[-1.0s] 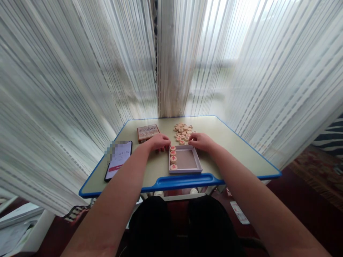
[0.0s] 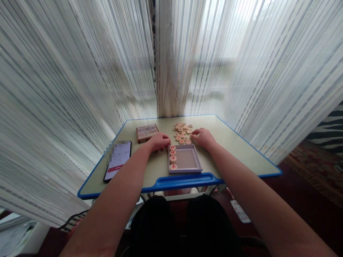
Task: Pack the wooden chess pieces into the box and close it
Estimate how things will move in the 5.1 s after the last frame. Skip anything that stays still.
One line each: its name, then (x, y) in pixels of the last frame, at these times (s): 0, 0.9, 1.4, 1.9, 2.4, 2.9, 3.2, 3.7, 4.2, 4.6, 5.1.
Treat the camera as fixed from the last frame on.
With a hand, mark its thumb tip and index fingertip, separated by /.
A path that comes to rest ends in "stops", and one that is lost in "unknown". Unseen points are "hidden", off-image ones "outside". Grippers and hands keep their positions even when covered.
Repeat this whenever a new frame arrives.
round wooden chess piece: hidden hidden hidden hidden hidden hidden (184, 139) (182, 136) (177, 150) (177, 151) (172, 154)
right hand: (192, 135)/(192, 134) (193, 136)/(193, 135) (192, 136)/(193, 136) (192, 136)/(193, 135) (192, 136)/(192, 136) (185, 140)/(186, 138) (184, 142)/(185, 140) (183, 139)/(183, 137) (179, 152)/(179, 150) (178, 152)/(180, 151) (173, 160)/(174, 155)

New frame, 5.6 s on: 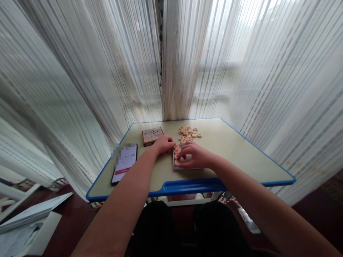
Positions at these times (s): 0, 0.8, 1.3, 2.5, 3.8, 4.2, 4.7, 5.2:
right hand: (179, 165)/(178, 162) (179, 163)/(179, 161) (182, 161)/(182, 162) (182, 153)/(182, 153) (184, 152)/(179, 150) (184, 151)/(179, 149) (188, 143)/(186, 143) (189, 137)/(186, 137)

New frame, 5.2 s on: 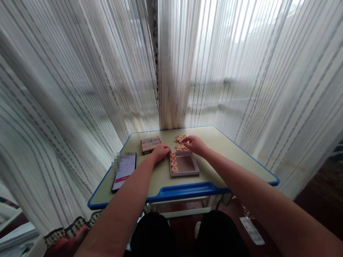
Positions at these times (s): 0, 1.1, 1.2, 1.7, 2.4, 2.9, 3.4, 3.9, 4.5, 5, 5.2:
round wooden chess piece: hidden (180, 149) (180, 149) (181, 150) (181, 147) (179, 154) (178, 156) stops
right hand: (184, 144)/(181, 144) (184, 146)/(182, 146) (186, 144)/(183, 144) (181, 146)/(182, 147) (180, 148)/(182, 146) (179, 157)/(179, 154) (180, 156)/(180, 156) (180, 155)/(181, 155) (186, 153)/(186, 154) (184, 147)/(186, 145) (185, 147)/(187, 146)

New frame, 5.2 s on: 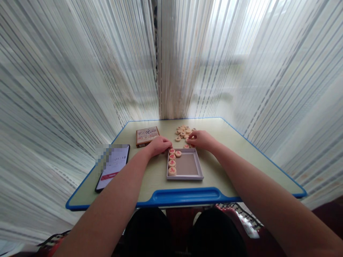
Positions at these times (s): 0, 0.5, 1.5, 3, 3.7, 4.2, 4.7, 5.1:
round wooden chess piece: (188, 141) (181, 145) (179, 146) (187, 167) (186, 157) (185, 161) (180, 152) (179, 152)
left hand: (171, 145)/(172, 149) (171, 145)/(172, 149) (171, 142)/(173, 145) (171, 137)/(171, 139) (172, 140)/(171, 141) (171, 140)/(173, 143) stops
right hand: (187, 141)/(190, 140) (182, 148)/(181, 145) (178, 147)/(180, 144) (188, 170)/(188, 167) (191, 161)/(184, 156) (188, 161)/(187, 157) (182, 154)/(181, 149) (183, 154)/(180, 148)

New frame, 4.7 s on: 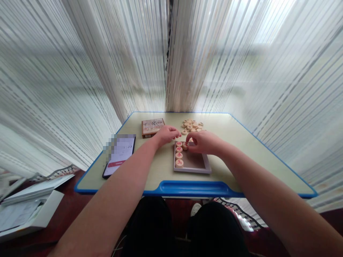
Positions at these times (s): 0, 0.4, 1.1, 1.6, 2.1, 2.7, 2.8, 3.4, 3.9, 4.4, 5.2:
right hand: (189, 147)/(188, 143) (191, 147)/(187, 141) (202, 137)/(201, 137) (196, 131)/(198, 131) (196, 127)/(196, 132) (192, 131)/(193, 131) (192, 133)/(193, 132) (193, 132)/(193, 131) (196, 133)/(191, 134) (198, 129)/(196, 127) (194, 129)/(192, 126)

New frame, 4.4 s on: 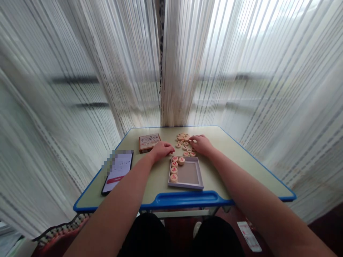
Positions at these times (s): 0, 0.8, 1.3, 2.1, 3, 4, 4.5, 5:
round wooden chess piece: hidden hidden hidden hidden (190, 139) (185, 148) (189, 168) (188, 164)
right hand: (191, 141)/(189, 139) (187, 142)/(185, 139) (189, 140)/(189, 142) (191, 140)/(191, 142) (191, 140)/(189, 139) (187, 149)/(184, 146) (190, 171)/(188, 167) (195, 161)/(194, 159)

